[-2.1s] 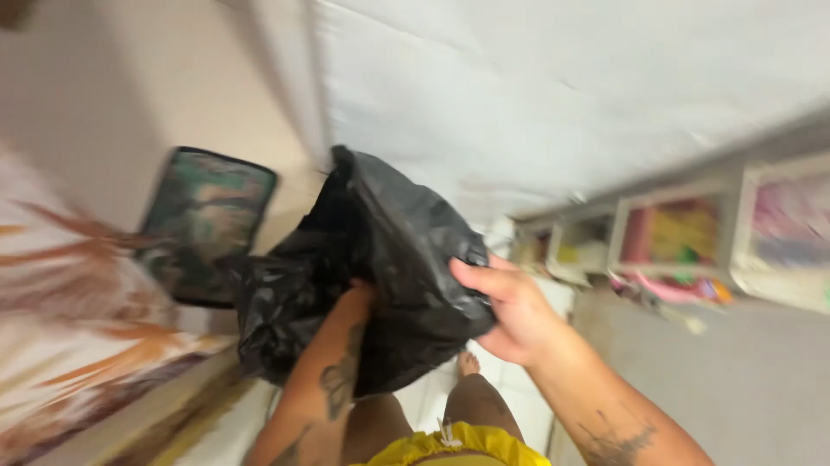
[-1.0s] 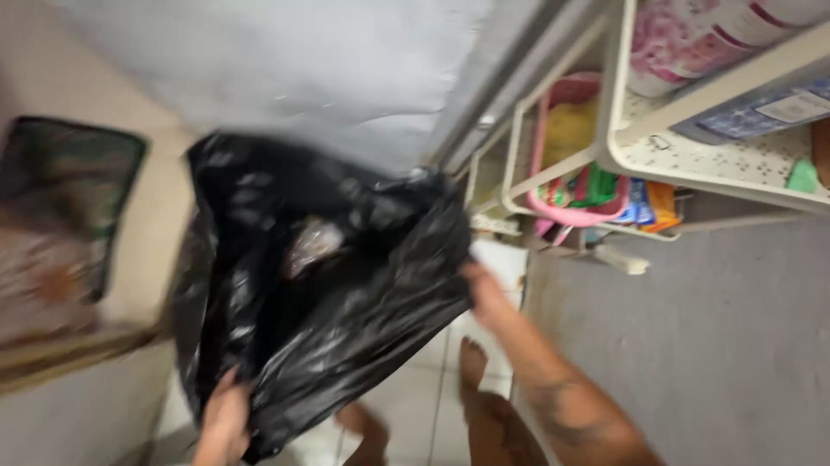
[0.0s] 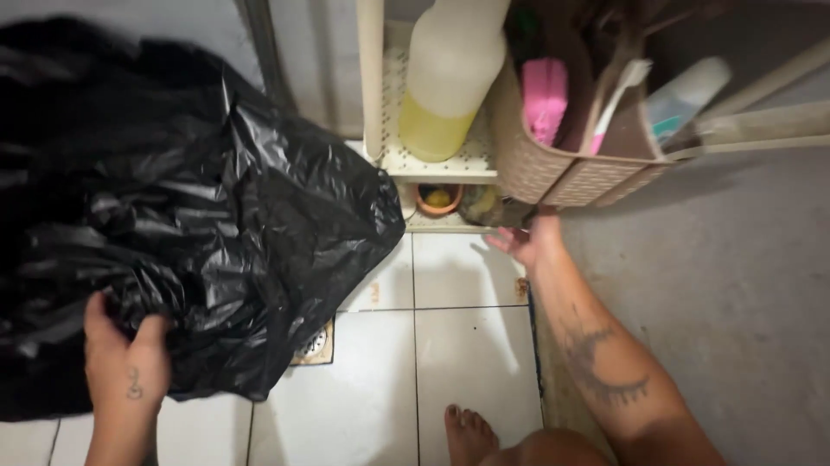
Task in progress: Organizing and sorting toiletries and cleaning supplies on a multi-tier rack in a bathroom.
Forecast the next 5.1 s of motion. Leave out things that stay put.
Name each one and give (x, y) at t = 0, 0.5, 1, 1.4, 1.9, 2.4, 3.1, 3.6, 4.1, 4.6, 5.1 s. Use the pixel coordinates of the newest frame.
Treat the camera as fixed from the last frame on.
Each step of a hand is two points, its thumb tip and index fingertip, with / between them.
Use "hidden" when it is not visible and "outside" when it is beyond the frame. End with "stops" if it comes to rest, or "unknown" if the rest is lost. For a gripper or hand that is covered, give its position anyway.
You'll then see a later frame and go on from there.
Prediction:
black trash bag: (175, 220) (199, 278) (173, 261) (152, 273) (172, 301) outside (166, 423) stops
clear brownish plastic container: (493, 206) (491, 215) (481, 195) (486, 195) (498, 318) (100, 394) (134, 400) (137, 464) outside (41, 465) outside
bunch of empty sachets and wrappers: hidden hidden (528, 184) (553, 186) (577, 264) (177, 268) (181, 448) (223, 367) stops
left hand: (163, 322)/(99, 297) (213, 405)/(160, 365) (222, 358)/(196, 327) (65, 309)/outside (45, 389)/(26, 335) outside (124, 365)/(116, 353) (166, 342)/(149, 319) (128, 442)/(85, 363) (95, 394)/(91, 327) outside/(21, 240)
right hand: (533, 199)/(519, 205) (519, 192)/(501, 197) (508, 181)/(489, 190) (529, 211)/(515, 202) (578, 339)/(567, 319) (245, 335)/(229, 308) (243, 369)/(242, 344) (262, 359)/(248, 333) (176, 399)/(168, 326) (172, 315)/(159, 272) (122, 307)/(129, 190)

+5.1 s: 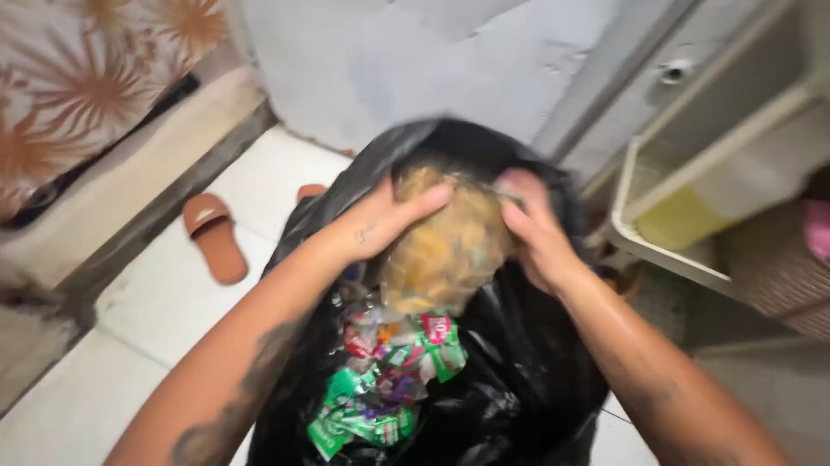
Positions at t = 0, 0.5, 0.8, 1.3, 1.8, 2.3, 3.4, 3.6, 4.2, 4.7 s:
black trash bag: (434, 317) (434, 317) (434, 317) (434, 317) (434, 317) (434, 317) (434, 317) (434, 317) (410, 305) (410, 286)
clear brownish plastic container: (444, 239) (492, 242) (469, 265) (637, 296) (636, 396) (632, 366) stops
left hand: (437, 181)/(430, 151) (428, 194)/(452, 215) (447, 253)/(412, 210) (534, 327)/(515, 283) (596, 328)/(590, 320) (592, 286)/(575, 265) (557, 304)/(557, 291) (524, 290)/(525, 274) (349, 218)/(373, 195) (506, 301)/(492, 248)
right hand: (516, 209)/(525, 150) (524, 221)/(487, 256) (518, 238)/(483, 260) (643, 343)/(653, 297) (634, 376)/(644, 356) (592, 262)/(589, 250) (593, 284)/(593, 273) (616, 296)/(623, 288) (453, 296)/(438, 251) (448, 338)/(440, 304)

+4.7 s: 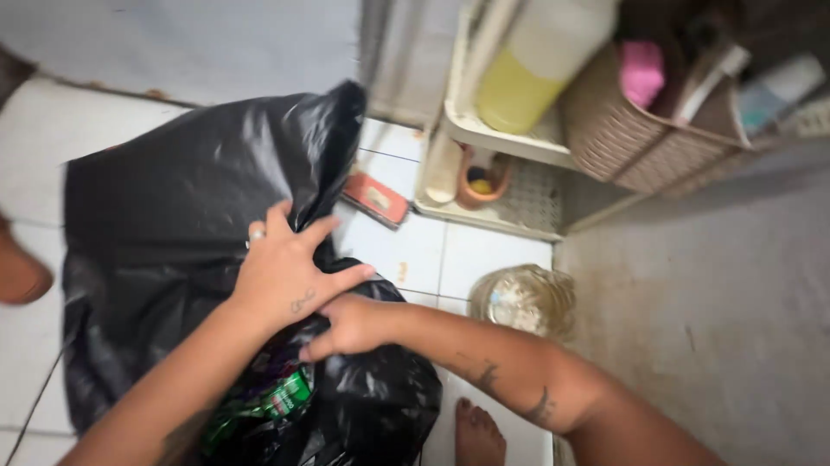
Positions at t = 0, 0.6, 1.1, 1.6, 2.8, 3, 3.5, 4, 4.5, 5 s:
black trash bag: (233, 291) (269, 262) (269, 262) (269, 262) (269, 262) (261, 275) (252, 284) (262, 259) (265, 225) (268, 235)
small orange cup: (482, 180) (474, 185) (500, 173) (494, 176) (566, 191) stops
red and blue toothpaste sachet: hidden hidden hidden hidden hidden (503, 187) (309, 377) (288, 296) stops
beige oval scrubber: (442, 171) (442, 171) (442, 171) (442, 171) (442, 171) (442, 171) (442, 171) (442, 171) (451, 182) (520, 193)
left hand: (361, 272)/(331, 214) (383, 257)/(368, 213) (431, 260)/(433, 227) (450, 271)/(456, 250) (398, 280)/(397, 260) (327, 288)/(334, 251) (216, 202)/(194, 165) (266, 233)/(252, 208) (333, 245)/(320, 216) (344, 253)/(329, 220)
right hand: (322, 328)/(306, 291) (481, 193)/(491, 184) (539, 301)/(521, 269) (466, 205)/(481, 188) (489, 152)/(494, 147) (507, 187)/(510, 186) (367, 330)/(356, 335) (433, 252)/(423, 243) (436, 195)/(465, 175) (503, 204)/(538, 182)

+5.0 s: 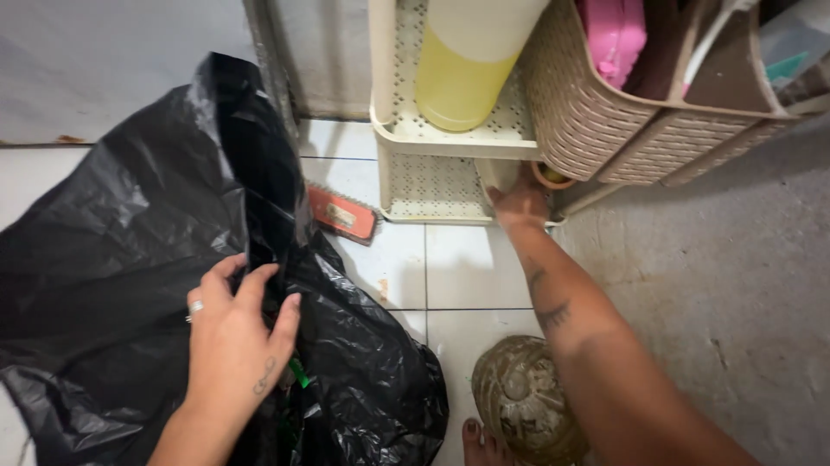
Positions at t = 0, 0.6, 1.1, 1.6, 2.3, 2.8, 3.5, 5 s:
black trash bag: (214, 285) (208, 291) (200, 320) (204, 323) (210, 355) (176, 376) (196, 376) (204, 280)
clear brownish plastic container: (525, 399) (526, 406) (478, 200) (438, 174) stops
brown woven toiletry caddy: (648, 104) (648, 104) (648, 104) (648, 104) (648, 104) (648, 104) (648, 104) (650, 54)
left hand: (292, 302)/(268, 267) (301, 297)/(275, 262) (288, 314)/(239, 264) (294, 309)/(246, 262) (189, 311)/(133, 260) (89, 307)/(27, 262) (227, 329)/(219, 339) (432, 272)/(420, 242)
right hand: (488, 189)/(524, 158) (556, 360)/(526, 314) (528, 201)/(525, 209) (483, 163)/(472, 170) (443, 304)/(445, 301) (250, 430)/(241, 409) (321, 450)/(278, 448) (632, 156)/(712, 89)

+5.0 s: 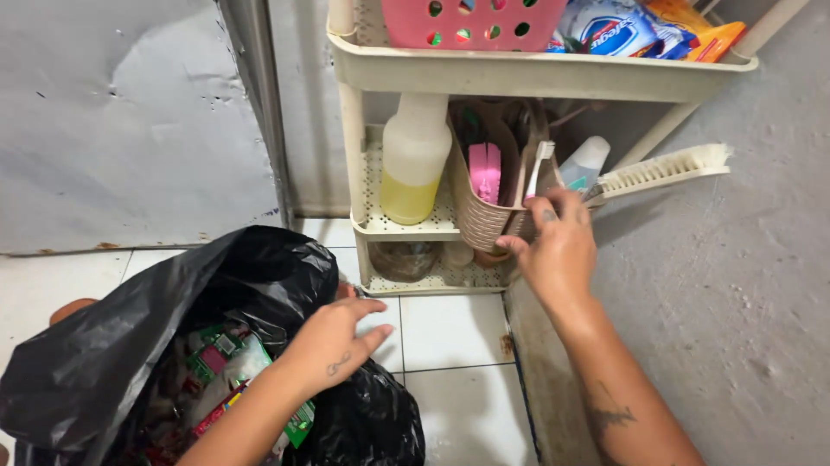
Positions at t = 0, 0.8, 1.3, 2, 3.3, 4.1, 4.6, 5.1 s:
brown woven toiletry caddy: (508, 181) (439, 375) (394, 411) (388, 414) (398, 407) stops
white bottle of yellow liquid: (415, 158) (415, 158) (415, 158) (415, 158) (415, 158) (430, 194) (467, 322) (448, 290)
left hand: (384, 328)/(377, 308) (408, 403)/(424, 405) (342, 426)/(347, 428) (362, 378)/(356, 365) (386, 343)/(388, 330) (384, 330)/(388, 316) (404, 330)/(443, 317) (402, 341)/(396, 321)
right hand: (504, 242)/(534, 203) (521, 447)/(529, 435) (463, 237)/(463, 237) (427, 259)/(449, 238) (439, 246)/(442, 239) (453, 171)/(489, 128) (569, 316)/(579, 234) (466, 298)/(480, 264)

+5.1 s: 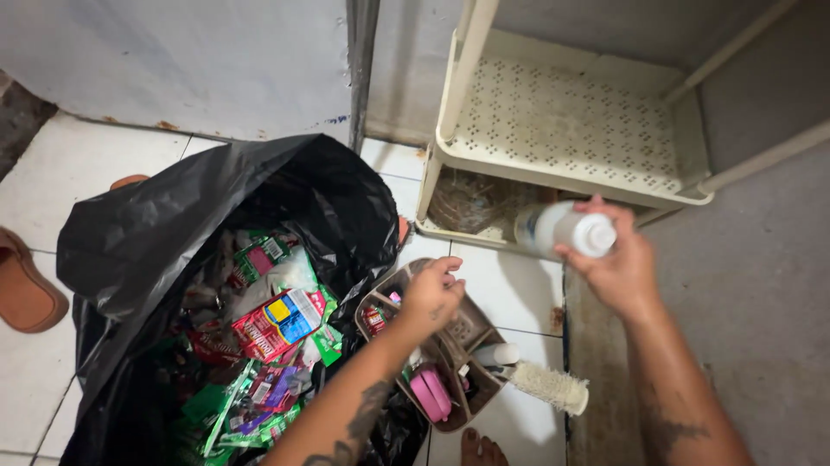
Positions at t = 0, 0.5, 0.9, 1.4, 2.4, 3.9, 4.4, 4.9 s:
brown woven toiletry caddy: (434, 349) (434, 349) (434, 349) (427, 348) (462, 308) (467, 302) stops
white bottle of yellow liquid: (564, 230) (532, 210) (533, 207) (526, 194) stops
green sachet strip: (398, 357) (398, 357) (398, 357) (398, 357) (437, 297) (237, 387) stops
red and blue toothpaste sachet: (375, 320) (375, 320) (375, 320) (375, 320) (375, 320) (493, 220) (471, 241) (474, 238)
left hand: (462, 282)/(458, 261) (434, 289)/(439, 269) (445, 300)/(451, 284) (375, 275)/(376, 258) (422, 318)/(415, 316) (367, 233)/(375, 229) (414, 335)/(414, 320) (412, 333)/(409, 331)
right hand: (552, 250)/(580, 215) (534, 207)/(545, 202) (511, 209)/(559, 207) (493, 245)/(508, 246) (475, 278)/(478, 257) (528, 208)/(521, 197) (505, 231)/(498, 221) (501, 230)/(493, 222)

